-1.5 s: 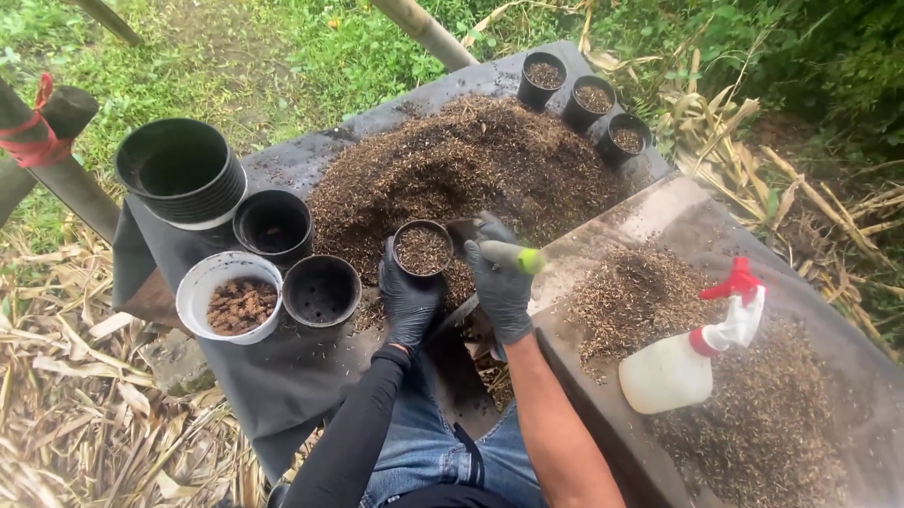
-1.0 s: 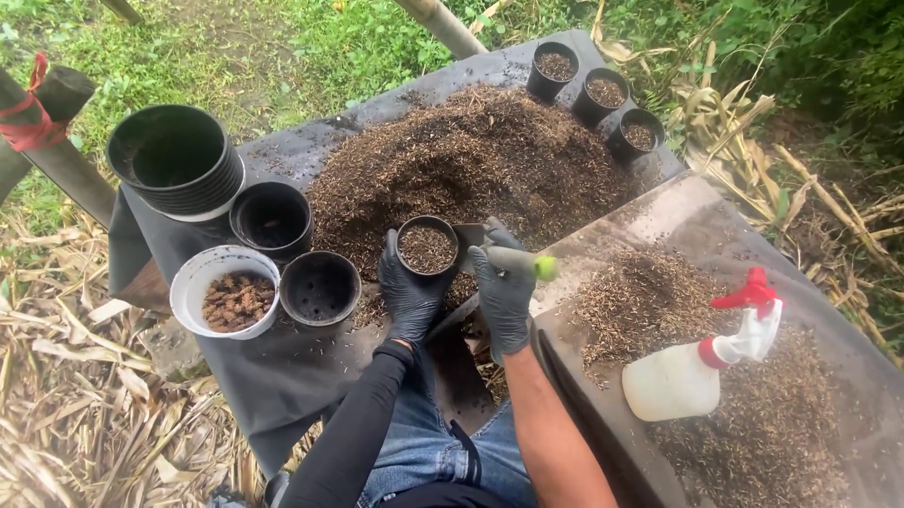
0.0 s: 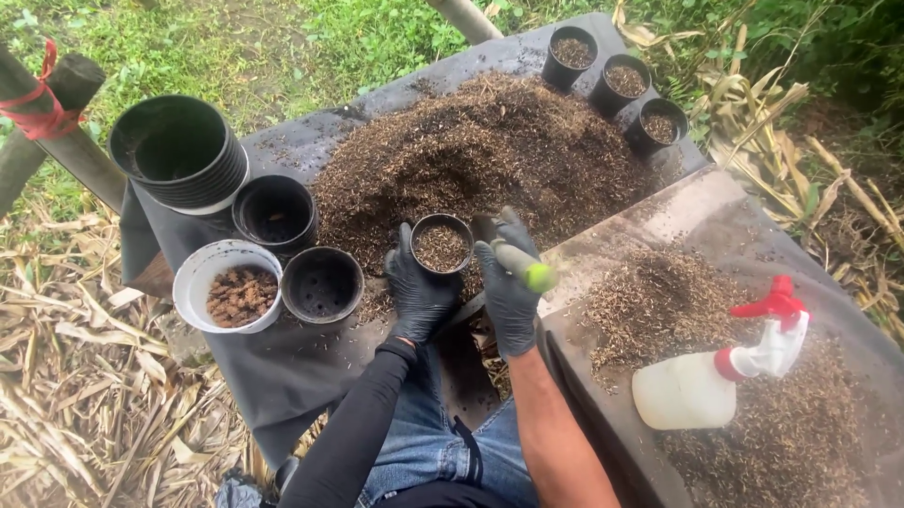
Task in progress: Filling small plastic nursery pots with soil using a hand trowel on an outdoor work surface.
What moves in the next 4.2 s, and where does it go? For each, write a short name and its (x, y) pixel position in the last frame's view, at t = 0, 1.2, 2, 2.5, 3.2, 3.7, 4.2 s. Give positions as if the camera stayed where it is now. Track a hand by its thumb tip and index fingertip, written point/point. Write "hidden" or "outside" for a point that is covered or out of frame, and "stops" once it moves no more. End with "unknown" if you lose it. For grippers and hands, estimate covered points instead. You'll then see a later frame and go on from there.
hand trowel with grey and green handle: (503, 248) (494, 259) (489, 255) (524, 259) (548, 274) (545, 266) (545, 266)
white spray bottle with red trigger: (706, 378) (706, 378) (706, 378) (706, 378) (706, 378) (706, 378) (695, 364)
left hand: (460, 271)/(401, 224) (458, 271)/(413, 236) (448, 264)/(425, 238) (447, 263)/(423, 246) (452, 264)/(421, 248) (461, 271)/(417, 234) (460, 270)/(420, 236)
right hand: (476, 245)/(498, 230) (461, 242)/(476, 255) (467, 238)/(479, 247) (503, 239)/(531, 237) (589, 276)/(588, 279) (611, 370)/(664, 327) (730, 293)/(726, 276)

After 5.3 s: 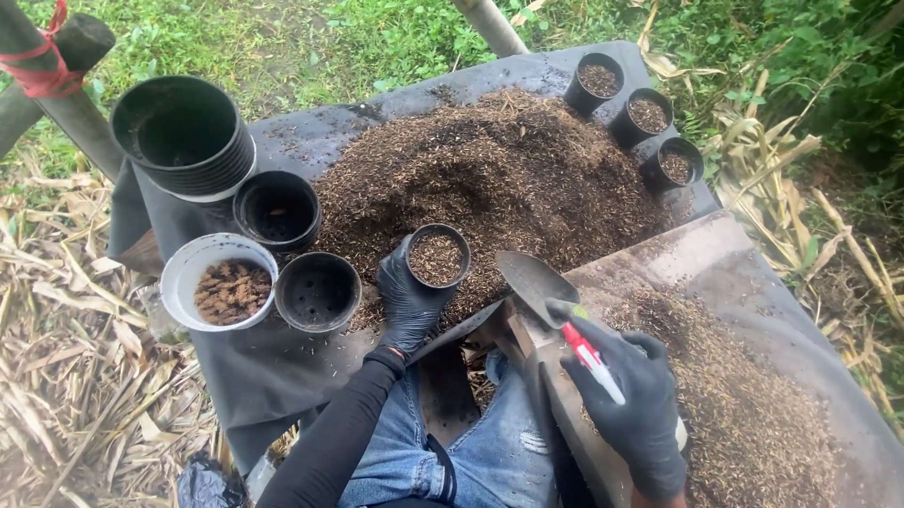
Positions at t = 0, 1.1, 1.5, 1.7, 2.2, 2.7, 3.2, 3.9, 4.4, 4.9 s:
white spray bottle with red trigger: (607, 381) (600, 388) (592, 386) (590, 372) (585, 364) (580, 358) (580, 361) (631, 346) (639, 364) (629, 345)
left hand: (460, 279)/(413, 235) (444, 293)/(402, 236) (417, 312)/(393, 255) (434, 295)/(404, 239) (449, 291)/(406, 215) (448, 296)/(405, 221) (441, 297)/(415, 223) (434, 293)/(405, 234) stops
right hand: (568, 365)/(574, 318) (554, 382)/(555, 335) (548, 384)/(545, 337) (551, 368)/(552, 316) (546, 360)/(548, 312) (542, 356)/(539, 309) (541, 361)/(535, 316) (601, 321)/(638, 271) (608, 347)/(644, 291) (602, 316)/(648, 275)

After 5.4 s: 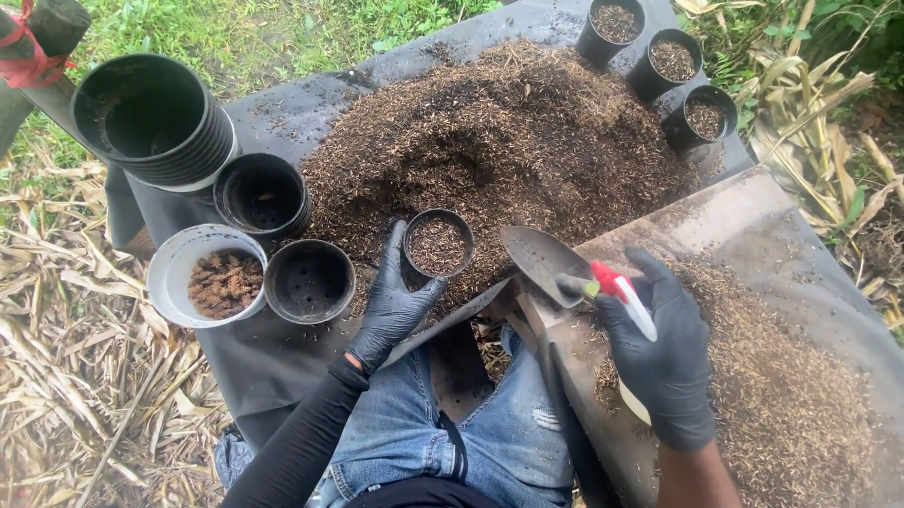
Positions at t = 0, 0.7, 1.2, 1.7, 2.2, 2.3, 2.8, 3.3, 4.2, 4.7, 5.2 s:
small black pot filled with soil: (438, 244) (439, 244) (443, 244) (435, 242) (445, 252) (443, 251) (442, 249) (443, 248) (407, 289) stops
white spray bottle with red trigger: (634, 325) (620, 320) (595, 350) (611, 328) (606, 329) (605, 328) (601, 319) (612, 323) (569, 350) (618, 365) (615, 357)
left hand: (443, 286)/(401, 224) (441, 283)/(411, 225) (441, 281)/(415, 224) (435, 280)/(408, 225) (458, 291)/(407, 230) (457, 292)/(408, 230) (457, 284)/(412, 223) (455, 282)/(434, 233) (431, 316)/(391, 275) stops
right hand: (593, 299)/(631, 251) (582, 302)/(613, 247) (554, 350)/(575, 266) (572, 317)/(600, 255) (567, 306)/(595, 240) (565, 300)/(585, 251) (563, 251)/(598, 205) (595, 244)/(628, 196) (501, 293)/(494, 237) (555, 286)/(566, 258) (566, 270)/(583, 232)

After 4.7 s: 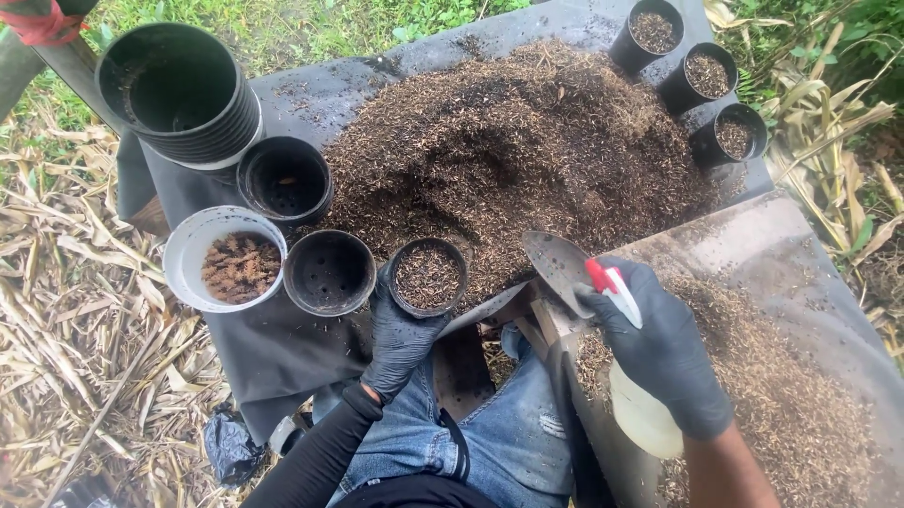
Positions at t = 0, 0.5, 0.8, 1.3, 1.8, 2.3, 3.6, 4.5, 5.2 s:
small black pot filled with soil: (427, 278) (426, 282) (433, 275) (435, 276) (434, 280) (436, 269) (480, 240) (533, 231) (693, 39)
white spray bottle with red trigger: (636, 378) (630, 365) (660, 357) (594, 350) (589, 347) (617, 343) (719, 443) (728, 455) (728, 455)
left hand: (447, 311)/(409, 267) (449, 314)/(409, 270) (460, 310)/(409, 253) (453, 307)/(411, 258) (450, 314)/(412, 256) (453, 304)/(414, 249) (498, 278)/(460, 219) (553, 272)/(528, 214) (708, 89)/(681, 18)
right hand: (577, 293)/(589, 265) (590, 278)/(610, 241) (653, 285)/(666, 237) (555, 288)/(562, 241) (535, 289)/(535, 242) (571, 288)/(582, 243) (825, 441)/outside (635, 470)/(655, 442) (754, 41)/(733, 28)

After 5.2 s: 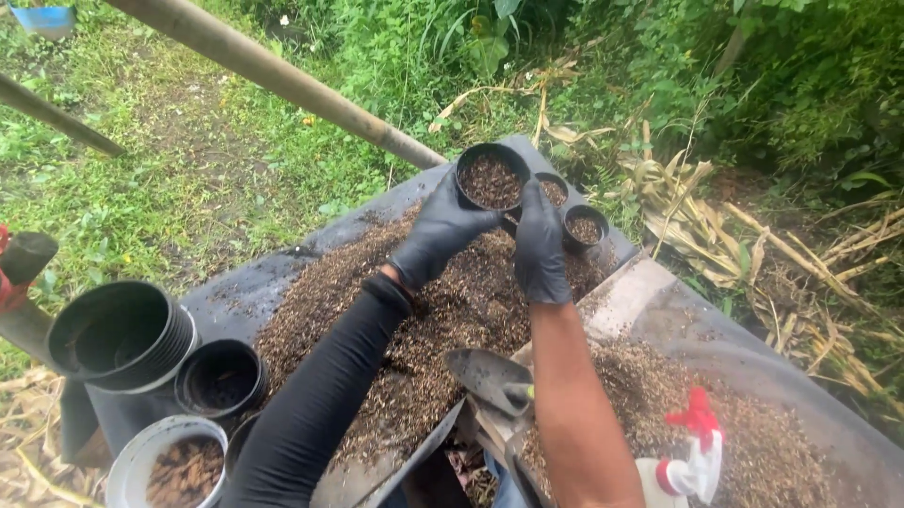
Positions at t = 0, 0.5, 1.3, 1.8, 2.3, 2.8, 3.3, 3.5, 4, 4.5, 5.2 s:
small black pot filled with soil: (492, 181) (468, 139) (457, 169) (455, 163) (440, 170) stops
hand trowel with grey and green handle: (506, 387) (506, 387) (506, 387) (506, 387) (506, 387) (521, 409) (483, 378) (400, 368) (361, 363) (332, 378) (377, 352)
left hand: (517, 210)/(486, 163) (453, 137)/(454, 125) (437, 174)/(439, 171) (441, 167)/(442, 168) (435, 168)/(433, 160) (386, 449)/(377, 408) (364, 445)/(347, 417) (347, 450)/(328, 422) (321, 441)/(297, 433) (337, 438)/(288, 426) (353, 454)/(298, 423)
right hand: (530, 174)/(522, 162) (490, 134)/(489, 128) (472, 173)/(466, 163) (477, 179)/(482, 165) (504, 169)/(500, 168) (527, 439)/(527, 391) (489, 429)/(489, 389) (396, 413)/(401, 396) (352, 390)/(358, 394) (341, 402)/(352, 410) (380, 380)/(388, 377)

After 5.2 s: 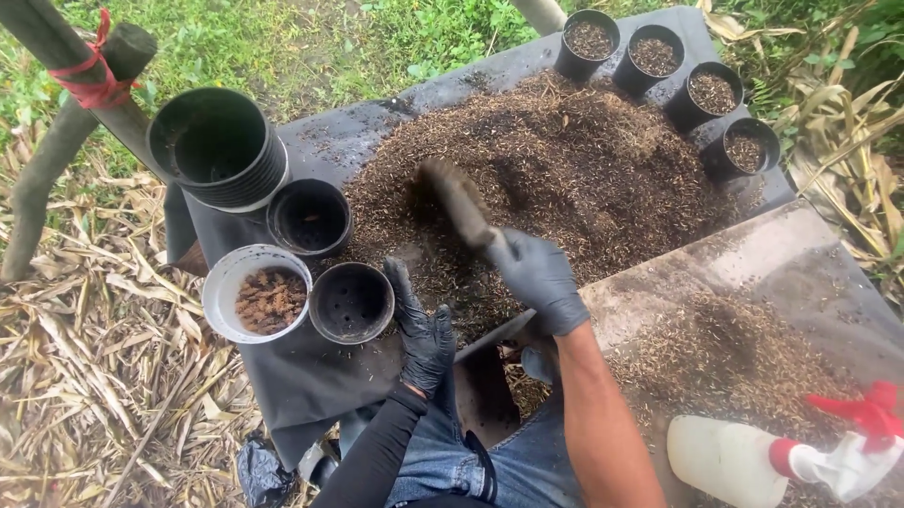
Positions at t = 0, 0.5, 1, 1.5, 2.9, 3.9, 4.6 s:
hand trowel with grey and green handle: (473, 226) (496, 243) (499, 254) (447, 242) (489, 196) (516, 214) (488, 263)
left hand: (447, 303)/(403, 263) (447, 302)/(405, 261) (444, 301)/(409, 260) (444, 299)/(408, 261) (433, 298)/(402, 262) (425, 302)/(397, 264) (432, 297)/(407, 261)
right hand: (487, 245)/(488, 248) (514, 251)/(513, 248) (516, 266)/(515, 259) (450, 256)/(447, 249) (479, 221)/(484, 207) (530, 237)/(528, 222) (508, 287)/(510, 268)

